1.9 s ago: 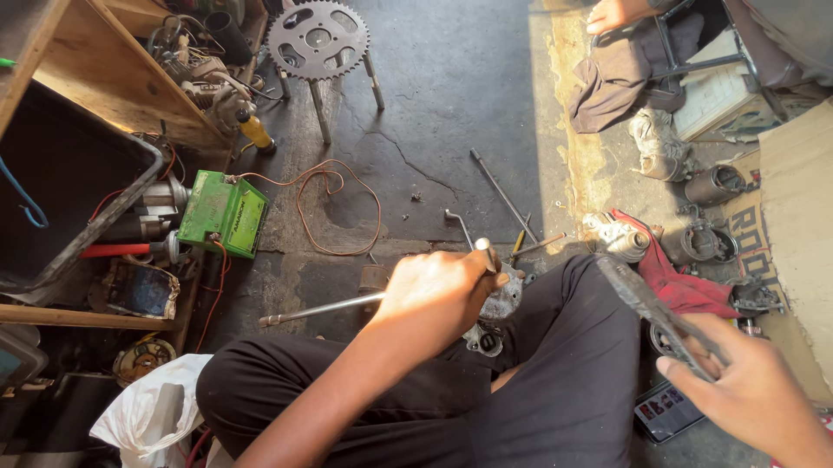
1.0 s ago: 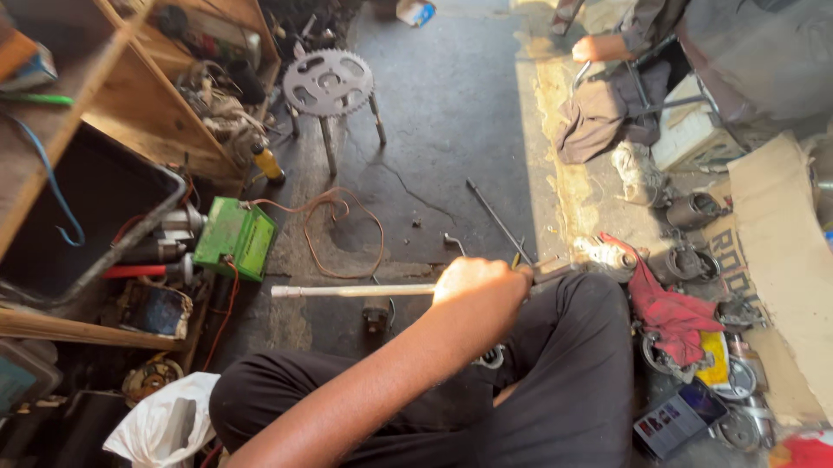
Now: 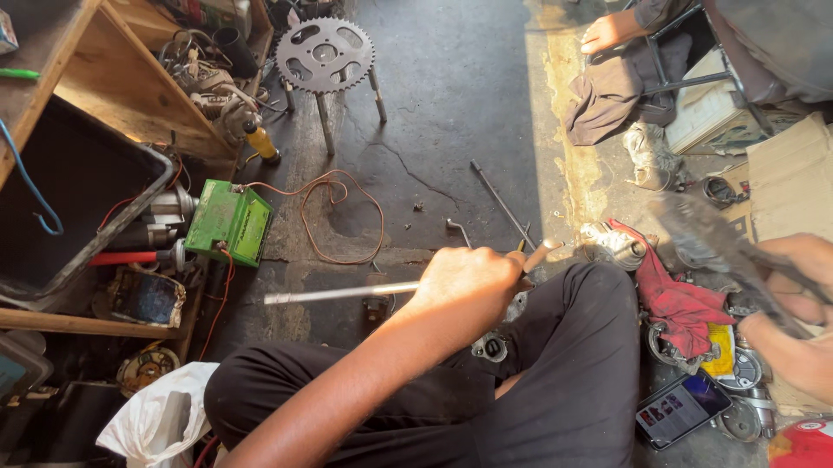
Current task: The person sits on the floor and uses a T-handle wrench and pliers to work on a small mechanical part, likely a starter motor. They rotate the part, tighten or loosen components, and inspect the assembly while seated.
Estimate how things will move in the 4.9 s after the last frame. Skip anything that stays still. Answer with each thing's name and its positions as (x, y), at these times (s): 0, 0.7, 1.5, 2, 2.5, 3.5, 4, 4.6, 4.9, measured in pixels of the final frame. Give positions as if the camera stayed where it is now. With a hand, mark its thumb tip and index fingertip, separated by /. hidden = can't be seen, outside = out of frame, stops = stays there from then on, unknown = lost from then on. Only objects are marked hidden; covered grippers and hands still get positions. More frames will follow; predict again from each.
T-handle socket wrench: (397, 287) (402, 287) (404, 288) (402, 288) (398, 290) (410, 404) (455, 418) stops
metal pliers: (731, 257) (719, 247) (701, 230) (719, 249) (610, 279) (579, 395) (568, 372) (499, 342) (609, 354)
starter motor with silver end cap: (497, 325) (497, 325) (497, 325) (497, 325) (497, 325) (487, 309) (465, 280) (414, 299) (445, 302)
left hand: (528, 287)/(507, 279) (515, 291)/(516, 280) (515, 290)/(513, 281) (515, 296)/(512, 281) (517, 294)/(511, 278) (462, 355)/(460, 273) (477, 275)/(467, 247) (372, 295)/(415, 267) (401, 286)/(449, 265)
right hand: (740, 321)/(747, 265) (703, 297)/(685, 246) (693, 292)/(685, 237) (712, 318)/(714, 279) (676, 336)/(668, 297) (549, 426)/(543, 418) (531, 433)/(532, 416) (495, 368)/(513, 345) (583, 372)/(596, 345)

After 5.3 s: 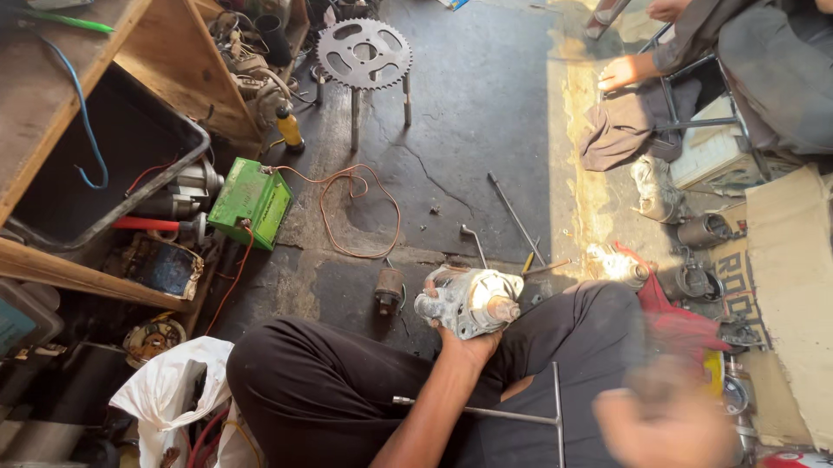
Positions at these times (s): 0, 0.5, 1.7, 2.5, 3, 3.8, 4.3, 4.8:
metal pliers: (655, 377) hidden hidden hidden hidden hidden hidden (555, 357)
starter motor with silver end cap: (471, 300) (473, 302) (489, 300) (486, 300) (486, 305) stops
left hand: (426, 278)/(473, 266) (431, 278)/(474, 268) (440, 277)/(486, 263) (440, 283)/(485, 272) (448, 282)/(490, 272) (439, 290)/(492, 278) (436, 288)/(486, 279) (446, 283)/(494, 271)
right hand: (620, 402)/(643, 378) (641, 400)/(663, 374) (568, 392)/(584, 360) (664, 396)/(677, 363) (637, 400)/(650, 367) (673, 426)/(693, 391) (590, 403)/(605, 373) (552, 393)/(569, 375)

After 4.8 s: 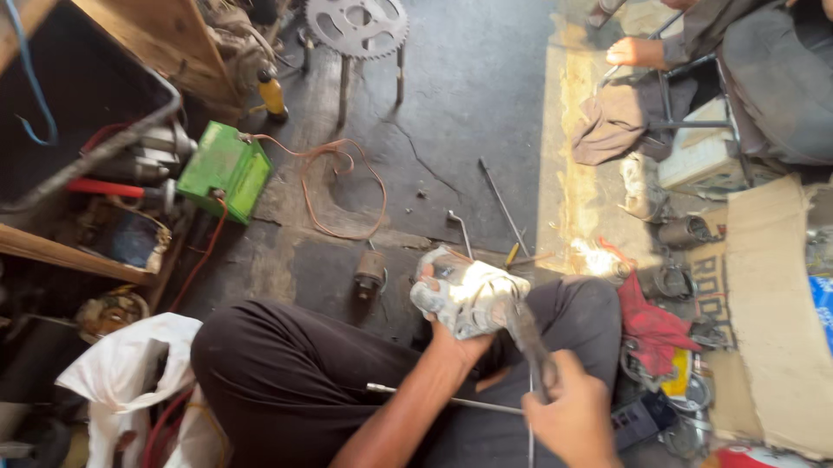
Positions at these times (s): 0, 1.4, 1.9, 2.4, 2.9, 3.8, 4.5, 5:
metal pliers: (534, 348) (502, 225) stops
starter motor with silver end cap: (469, 295) (480, 292) (493, 296) (498, 298) (490, 299) stops
cylindrical starter solenoid: (368, 273) (368, 273) (368, 273) (368, 273) (396, 294) (477, 354) (547, 401) (572, 368)
left hand: (429, 269)/(479, 259) (510, 323)/(488, 261) (517, 315)/(484, 258) (512, 326)/(496, 260) (443, 275)/(434, 232) (490, 343)/(459, 321) (493, 328)/(508, 330) (480, 323)/(476, 345)
right hand: (528, 384)/(547, 367) (525, 258)/(531, 244) (529, 279)/(503, 270) (529, 289)/(518, 276) (482, 368)/(507, 325) (500, 410)/(518, 350) (535, 437)/(539, 373) (546, 383)/(577, 348)

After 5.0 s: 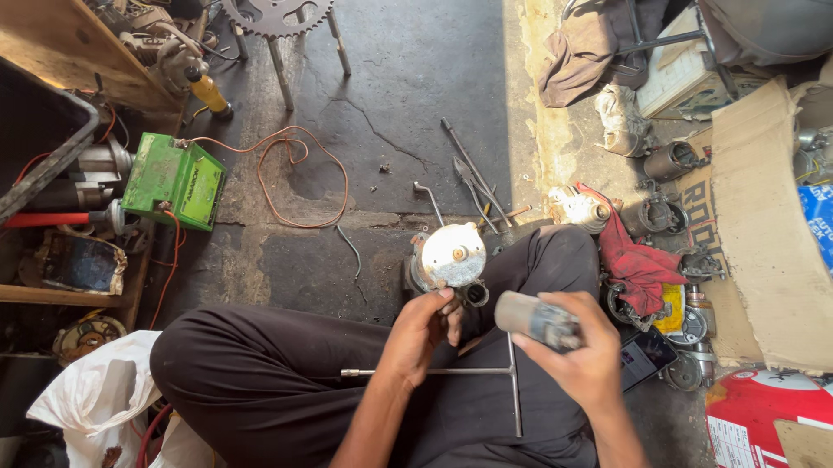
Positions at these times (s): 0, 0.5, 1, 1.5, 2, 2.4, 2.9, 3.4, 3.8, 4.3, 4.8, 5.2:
cylindrical starter solenoid: (536, 321) (493, 293) (489, 294) (477, 293) (470, 292) (488, 287) (448, 250) (430, 255) (444, 245) (438, 246) stops
left hand: (446, 289)/(446, 312) (442, 290)/(446, 311) (440, 292)/(445, 315) (449, 307)/(433, 294) (454, 221)/(455, 203) (467, 224)/(462, 224) (392, 225)/(396, 208) (434, 275)/(412, 224) (440, 266)/(438, 216) (433, 270)/(432, 223) stops
right hand: (520, 339)/(547, 300) (479, 311)/(492, 269) (476, 313)/(491, 266) (467, 311)/(488, 264) (440, 306)/(469, 266) (454, 293)/(468, 274) (473, 272)/(479, 240) (474, 268)/(454, 232) (469, 261)/(472, 207) (472, 259)/(474, 251) (464, 262)/(468, 253) (464, 260)/(466, 252)

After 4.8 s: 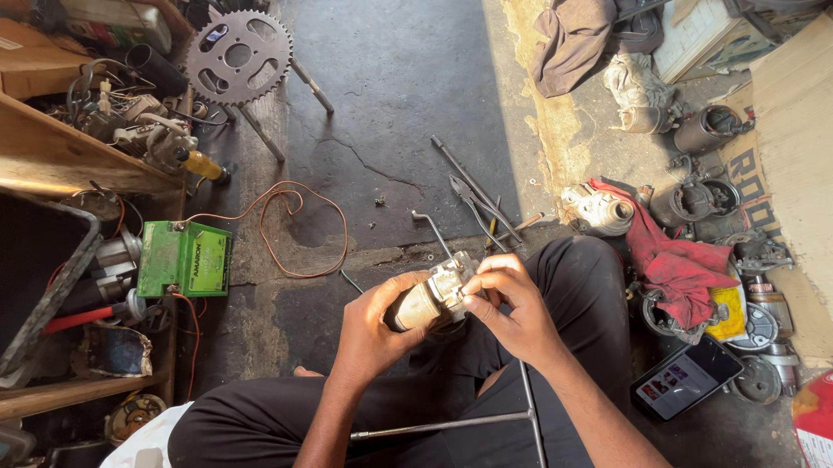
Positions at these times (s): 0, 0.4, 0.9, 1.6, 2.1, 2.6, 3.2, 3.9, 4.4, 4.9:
right hand: (467, 303)/(470, 291) (467, 300)/(468, 290) (466, 298)/(472, 285) (463, 292)/(471, 279) (463, 300)/(468, 288) (464, 299)/(469, 287) (465, 271)/(460, 263) (455, 275)/(454, 274) (458, 283)/(457, 278) (459, 284)/(456, 278)

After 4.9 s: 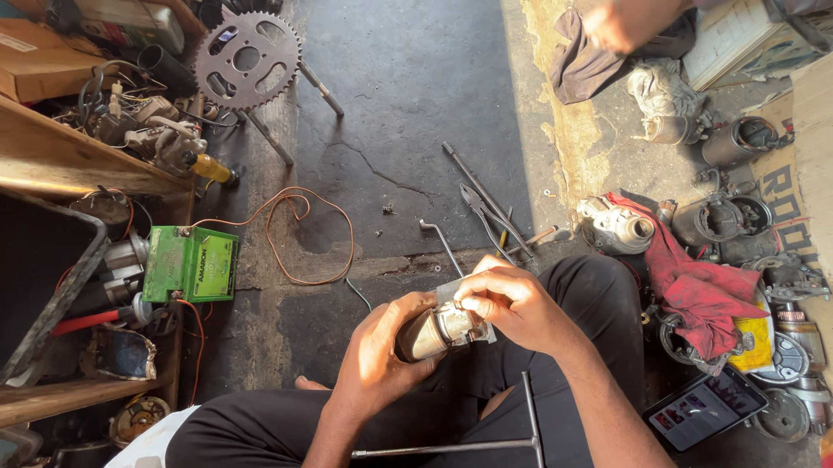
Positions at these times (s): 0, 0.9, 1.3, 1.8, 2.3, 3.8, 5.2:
cylindrical starter solenoid: (437, 329) (447, 324) (448, 317) (449, 319) (451, 320) (454, 328) (451, 316)
left hand: (440, 358)/(430, 297) (460, 350)/(433, 302) (459, 338)/(435, 301) (460, 340)/(445, 295) (462, 344)/(444, 306) (464, 350)/(445, 297) (465, 336)/(449, 301)
right hand: (466, 304)/(463, 298) (468, 300)/(468, 295) (468, 293)/(471, 291) (470, 299)/(478, 296) (474, 305)/(478, 301) (476, 310)/(483, 303) (493, 334)/(498, 319)

